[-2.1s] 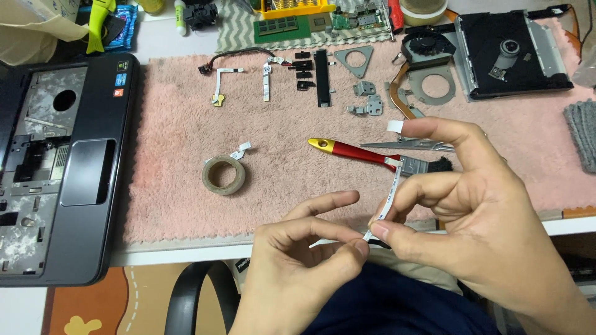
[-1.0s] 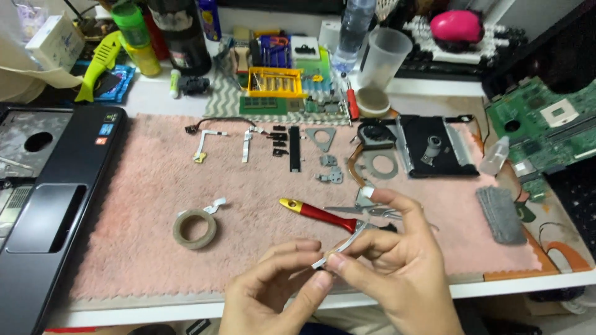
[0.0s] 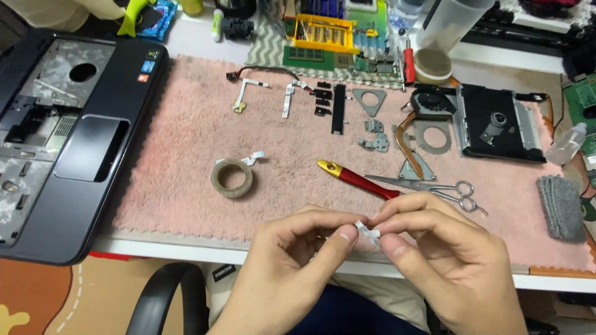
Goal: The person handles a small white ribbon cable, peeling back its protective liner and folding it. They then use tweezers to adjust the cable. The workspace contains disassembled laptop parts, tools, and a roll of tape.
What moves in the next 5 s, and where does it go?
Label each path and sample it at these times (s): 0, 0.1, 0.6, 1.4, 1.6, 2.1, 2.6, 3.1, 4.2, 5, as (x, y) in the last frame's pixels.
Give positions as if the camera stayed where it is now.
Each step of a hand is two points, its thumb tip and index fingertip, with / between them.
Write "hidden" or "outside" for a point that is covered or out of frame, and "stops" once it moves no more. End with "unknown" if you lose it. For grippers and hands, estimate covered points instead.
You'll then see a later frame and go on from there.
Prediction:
white ribbon cable with black section: (364, 230) (363, 231) (355, 236) (355, 240) (355, 239) (355, 238) (348, 235) (365, 257) (351, 239) (358, 220)
small piece of white tape: (374, 234) (372, 236) (365, 236) (359, 233) (360, 233) (359, 231) (363, 226) hidden hidden (376, 235)
left hand: (353, 234)/(367, 226) (354, 235)/(369, 225) (350, 236)/(366, 242) (349, 235)/(366, 249) (348, 236)/(366, 244) (349, 234)/(365, 238) (341, 228)/(350, 240) (356, 242)/(355, 249) (343, 229)/(347, 222) (355, 231)/(359, 230)
right hand: (386, 239)/(375, 235) (383, 241)/(375, 237) (376, 241)/(369, 239) (373, 236)/(366, 236) (374, 235)/(367, 236) (373, 237)/(364, 234) (371, 245)/(366, 231) (370, 227)/(377, 227) (385, 246)/(386, 251) (362, 245)/(378, 236)

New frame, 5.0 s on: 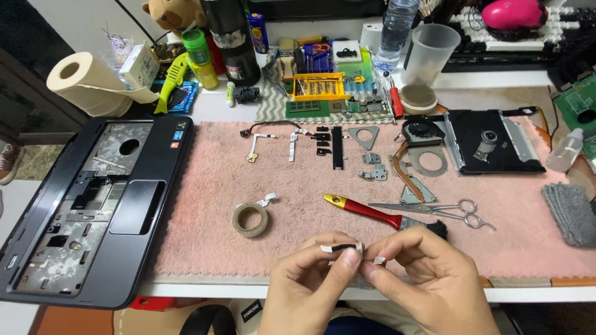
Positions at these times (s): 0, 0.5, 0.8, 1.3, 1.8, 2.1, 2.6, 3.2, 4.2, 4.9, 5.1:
white ribbon cable with black section: (357, 248) (347, 248) (357, 260) (361, 261) (361, 258) (361, 258) (359, 256) (362, 259) (363, 269) (353, 266) (346, 263)
small piece of white tape: (379, 261) (364, 264) (366, 267) (367, 258) (366, 257) (367, 257) hidden hidden hidden hidden hidden
left hand: (355, 257)/(358, 257) (346, 252)/(352, 255) (352, 260)/(357, 264) (356, 262)/(366, 265) (355, 260)/(367, 259) (357, 262)/(368, 265) (362, 265)/(371, 266) (364, 267)/(371, 261) (370, 274)/(369, 263) (357, 266)/(355, 269) (348, 263)/(350, 265)
right hand: (368, 271)/(381, 261) (376, 272)/(369, 269) (373, 273)/(372, 272) (378, 263)/(373, 261) (377, 263)/(375, 262) (376, 262)/(374, 261) (376, 259)/(378, 259) (376, 260)/(381, 262) (378, 269)/(382, 268) (371, 275)/(373, 274) (364, 276)/(364, 274)

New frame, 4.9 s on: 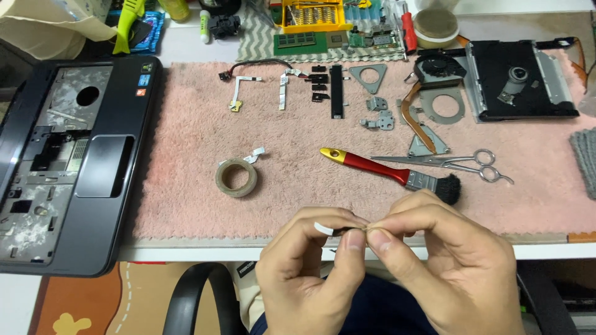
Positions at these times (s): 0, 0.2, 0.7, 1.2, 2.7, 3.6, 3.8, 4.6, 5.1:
white ribbon cable with black section: (354, 229) (345, 225) (351, 219) (358, 213) (369, 209) (364, 218) (369, 232) stops
left hand: (359, 231)/(356, 233) (348, 228)/(350, 228) (356, 227)/(353, 234) (351, 225)/(354, 234) (361, 227)/(356, 206) (354, 228)/(354, 224) (357, 234)/(359, 231) (369, 244)/(367, 230) (366, 241)/(363, 229)
right hand: (374, 238)/(377, 238) (366, 239)/(366, 237) (372, 235)/(369, 223) (372, 240)/(368, 230) (386, 222)/(386, 224) (378, 234)/(379, 214) (379, 228)/(370, 219) (384, 230)/(374, 227) (385, 234)/(379, 230)

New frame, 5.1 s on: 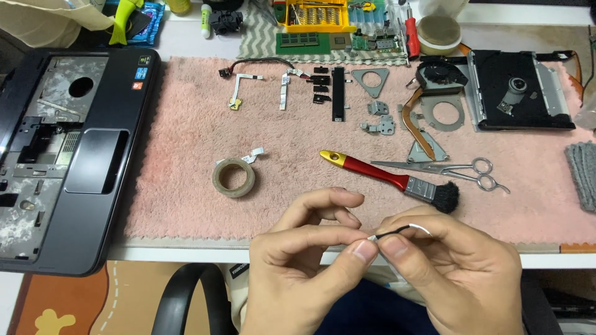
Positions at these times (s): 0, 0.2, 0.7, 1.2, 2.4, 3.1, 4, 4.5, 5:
white ribbon cable with black section: (376, 237) (375, 239) (368, 241) (376, 236) (358, 232) (365, 232) (350, 231) (356, 229) (346, 235)
left hand: (371, 249)/(368, 237) (370, 247)/(368, 237) (357, 233)/(353, 222) (363, 235)/(362, 225) (353, 240)/(349, 233) (362, 239)/(357, 230) (347, 236)/(350, 229) (353, 236)/(356, 232) (345, 242)/(342, 238)
right hand: (388, 242)/(382, 238) (387, 243)/(381, 239) (373, 237)/(374, 233) (386, 237)/(389, 230) (377, 234)/(368, 227) (380, 237)/(372, 232) (363, 241)/(356, 233) (364, 234)/(359, 237) (368, 240)/(355, 229)

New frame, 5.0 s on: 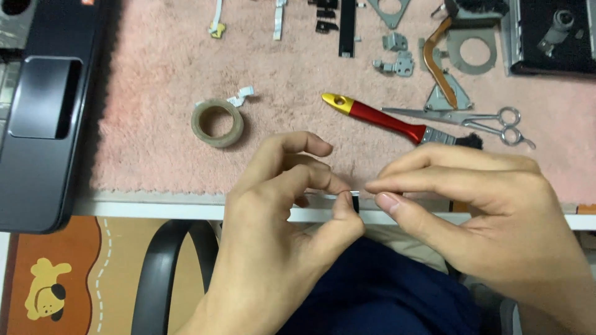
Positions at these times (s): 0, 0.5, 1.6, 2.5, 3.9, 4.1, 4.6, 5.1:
white ribbon cable with black section: (352, 195) (371, 205) (371, 179) (371, 176) (345, 126) (345, 133) (364, 156) (394, 230)
left hand: (350, 203)/(348, 199) (371, 204)/(359, 198) (360, 185)/(364, 177) (358, 171)/(360, 169) (340, 153)/(343, 157) (338, 161)/(342, 166) (340, 164)/(359, 168) (384, 236)/(377, 223)
right hand: (379, 202)/(364, 188) (369, 210)/(373, 205) (384, 191)/(382, 194) (380, 192)/(378, 181) (386, 199)/(411, 101) (385, 197)/(386, 115) (403, 169)/(391, 177) (405, 216)/(412, 218)

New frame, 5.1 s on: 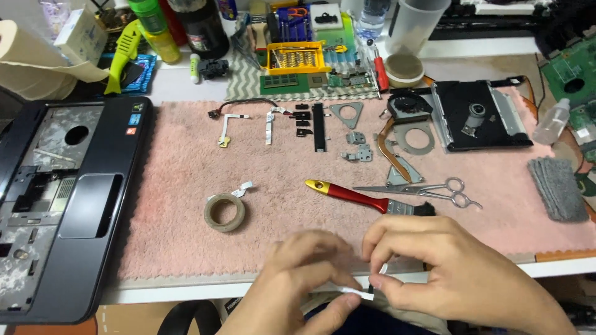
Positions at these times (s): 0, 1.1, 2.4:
white ribbon cable with black section: (367, 294) (356, 264) (322, 194)
silver scissors: (421, 191) (421, 191) (429, 203)
left hand: (359, 300)/(353, 290) (350, 273)/(352, 275) (325, 205)/(327, 207)
right hand: (374, 281)/(379, 282) (410, 229)/(400, 219) (463, 211)/(454, 188)

